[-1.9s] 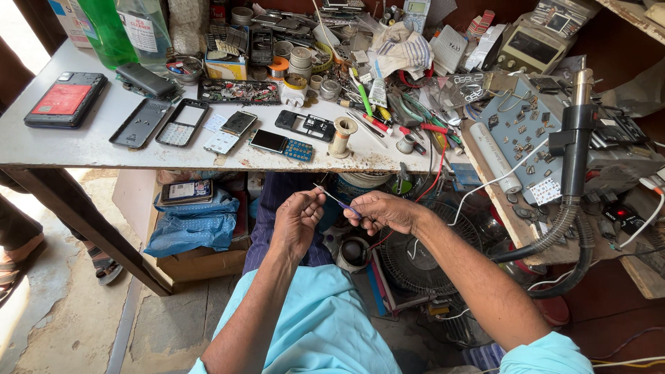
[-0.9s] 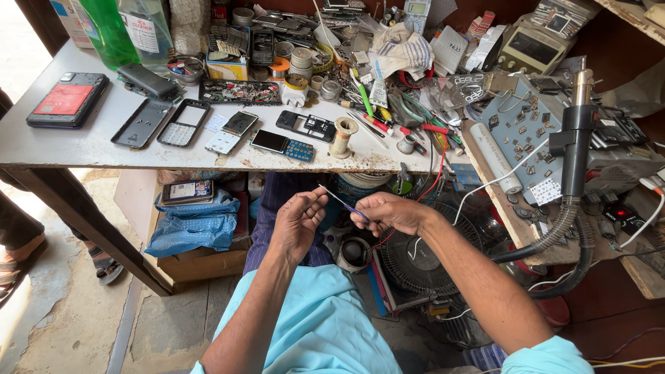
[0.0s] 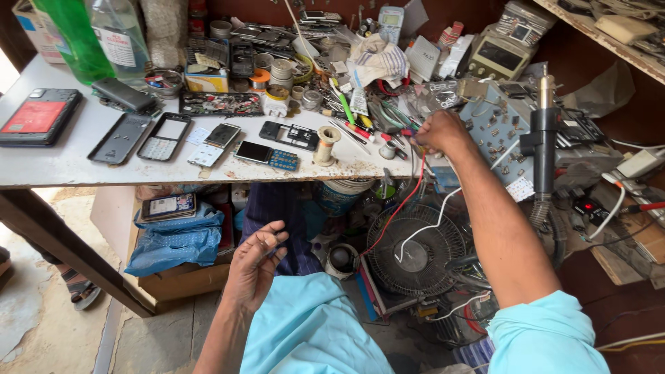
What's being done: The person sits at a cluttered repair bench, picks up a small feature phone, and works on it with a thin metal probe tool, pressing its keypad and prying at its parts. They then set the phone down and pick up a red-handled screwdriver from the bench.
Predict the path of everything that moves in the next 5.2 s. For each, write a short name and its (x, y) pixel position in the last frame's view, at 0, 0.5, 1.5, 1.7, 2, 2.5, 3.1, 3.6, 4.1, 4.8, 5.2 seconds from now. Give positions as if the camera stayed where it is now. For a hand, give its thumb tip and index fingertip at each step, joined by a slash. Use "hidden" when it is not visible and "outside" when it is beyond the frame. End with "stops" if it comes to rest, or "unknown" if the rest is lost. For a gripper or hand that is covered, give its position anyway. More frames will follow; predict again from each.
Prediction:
purple-handled screwdriver: (412, 132) hidden hidden hidden hidden hidden hidden hidden hidden (402, 142) (402, 142)
cream wire spool: (326, 145) (326, 145) (321, 108) stops
blue phone circuit board with screen: (267, 156) (267, 156) (267, 156) (267, 156) (268, 156) (271, 208) (265, 249) (250, 255) (241, 265) (258, 274) (258, 273)
metal tweezers: (350, 138) (350, 138) (350, 138) (350, 138) (350, 138) (350, 138) (350, 138) (403, 138) (345, 350) (322, 308) (317, 304)
left hand: (268, 239)/(271, 243) (271, 243)/(274, 243) (249, 255)/(253, 254) (248, 249)/(252, 249) (245, 232)/(247, 236) (266, 230)/(268, 238) (261, 259)/(263, 263) (245, 267)/(248, 272) (245, 272)/(246, 278) (273, 293)/(271, 295) (276, 291)/(275, 295)
right hand: (416, 141)/(422, 139) (344, 137)/(356, 108) (312, 104)/(329, 67) (294, 152)/(306, 113) (282, 176)/(290, 130) (287, 233)/(303, 193) (362, 148)/(373, 140) (382, 135)/(387, 134) (352, 307)/(347, 314) (299, 302)/(307, 298) (296, 298)/(303, 291)

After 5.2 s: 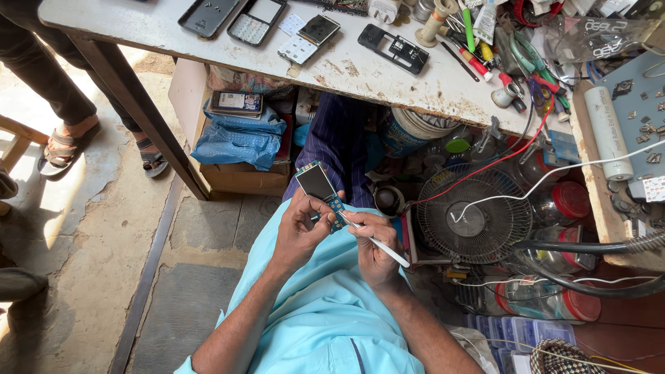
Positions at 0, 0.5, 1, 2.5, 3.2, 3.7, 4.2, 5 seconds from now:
metal tweezers: (374, 241) (375, 244) (378, 248) (380, 222) (384, 216) (386, 217) (395, 218) (382, 222)
left hand: (333, 216)/(331, 219) (335, 216)/(332, 219) (336, 217)/(335, 219) (319, 205)/(325, 214) (309, 202)/(309, 202) (305, 221)/(305, 203) (305, 222)/(303, 208) (333, 219)/(303, 165)
right hand: (353, 229)/(362, 225) (353, 230)/(361, 227) (354, 226)/(361, 228) (357, 219)/(366, 212) (368, 218)/(372, 208) (372, 219)/(372, 211) (381, 220)/(381, 211) (366, 223)/(367, 214)

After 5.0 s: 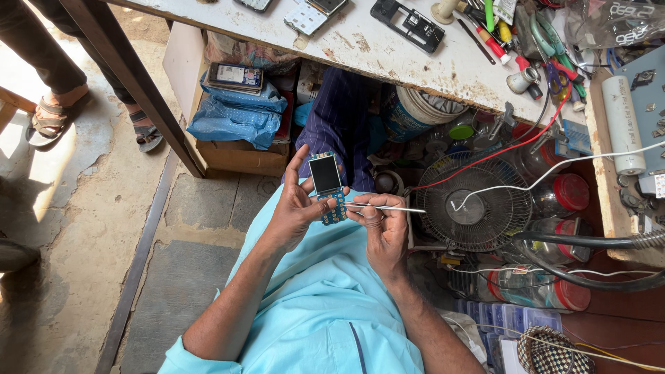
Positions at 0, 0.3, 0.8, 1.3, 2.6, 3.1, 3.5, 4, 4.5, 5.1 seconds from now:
metal tweezers: (384, 208) (383, 209) (383, 202) (378, 196) (375, 248) (371, 245) (367, 241) (366, 242) (370, 244) (367, 249)
left hand: (335, 202)/(305, 145) (333, 202)/(305, 147) (334, 200)/(306, 148) (335, 200)/(306, 145) (334, 212)/(320, 155) (340, 207)/(324, 156) (344, 204)/(327, 165) (343, 205)/(327, 168) (337, 206)/(327, 163) (335, 211)/(323, 161)
right hand: (368, 208)/(370, 199) (368, 210)/(369, 201) (368, 203)/(371, 195) (366, 197)/(371, 189) (358, 226)/(362, 225) (356, 224)/(361, 229) (356, 225)/(358, 228) (353, 225)/(357, 231) (355, 226)/(359, 231) (352, 233)/(359, 239)

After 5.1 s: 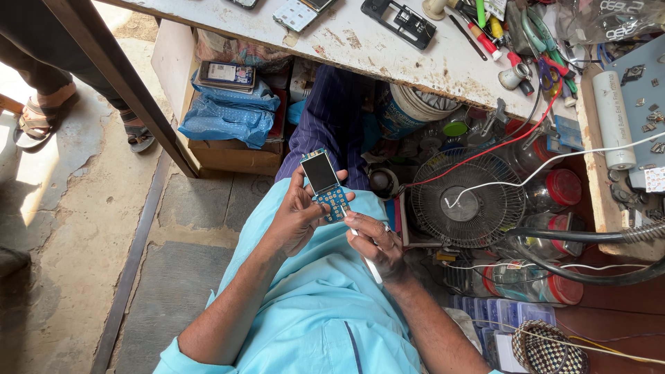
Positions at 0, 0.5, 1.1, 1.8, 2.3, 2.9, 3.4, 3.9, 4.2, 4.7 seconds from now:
blue phone circuit board with screen: (326, 186) (327, 185) (327, 183) (327, 183) (326, 184) (325, 184) (323, 184) (323, 185) (323, 185) (313, 183)
metal tweezers: (362, 247) (359, 245) (352, 245) (366, 241) (362, 239) (358, 237) (356, 240) (382, 227) (379, 220) (429, 182)
right hand: (346, 231)/(353, 237) (343, 231)/(351, 237) (336, 232)/(341, 234) (350, 227)/(355, 232) (347, 224)/(351, 229) (345, 222)/(347, 226) (342, 224)/(347, 229) (365, 219)/(371, 214) (362, 216)/(370, 210) (421, 174)/(427, 157)

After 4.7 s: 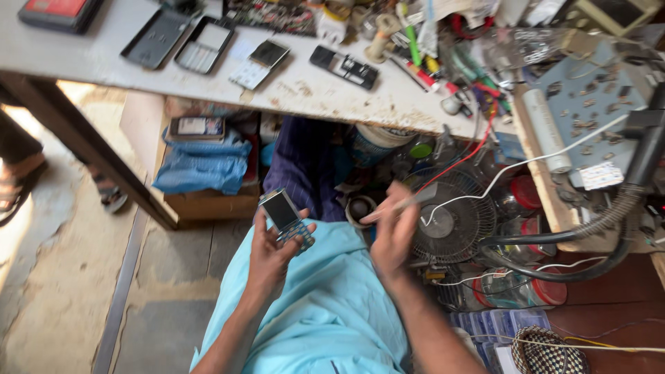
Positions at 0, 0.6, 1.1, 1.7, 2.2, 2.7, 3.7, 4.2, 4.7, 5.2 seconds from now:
blue phone circuit board with screen: (288, 221) (279, 224) (276, 227) (276, 228) (277, 226) (280, 226) stops
metal tweezers: (397, 206) (409, 95) stops
thin wooden stick: hidden hidden hidden hidden hidden hidden hidden hidden (354, 56) (336, 87)
left hand: (300, 237)/(275, 199) (292, 238)/(266, 205) (288, 240)/(263, 207) (287, 240)/(263, 208) (288, 241)/(260, 210) (291, 241)/(267, 208) stops
right hand: (388, 200)/(390, 183) (431, 81)/(431, 73) (454, 84)/(444, 78) (439, 84)/(437, 84) (416, 79)/(418, 74) (451, 42)/(450, 36) (333, 21)/(359, 0) (314, 98)/(344, 68) (356, 68)/(351, 52) (338, 88)/(339, 78)

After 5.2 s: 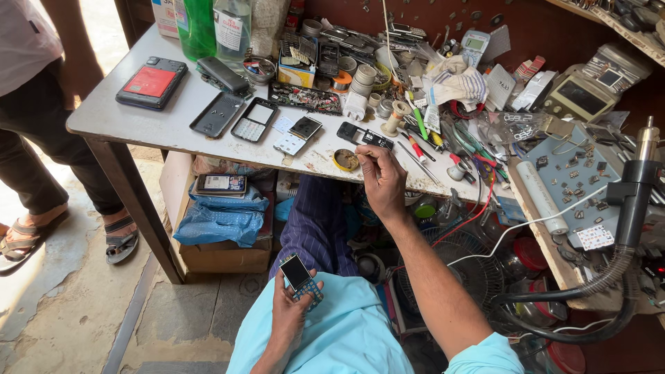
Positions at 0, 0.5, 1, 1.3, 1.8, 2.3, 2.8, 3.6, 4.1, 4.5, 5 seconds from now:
thin wooden stick: (359, 155) (359, 156) (359, 155) (358, 155) (360, 153) (386, 146) (345, 272) (339, 275) stops
right hand: (361, 156)/(362, 148) (358, 158)/(359, 151) (362, 156)/(363, 150) (359, 156)/(360, 150) (362, 153)/(363, 149) (389, 149)/(389, 142) (345, 275)/(344, 266) (339, 277)/(337, 270) stops

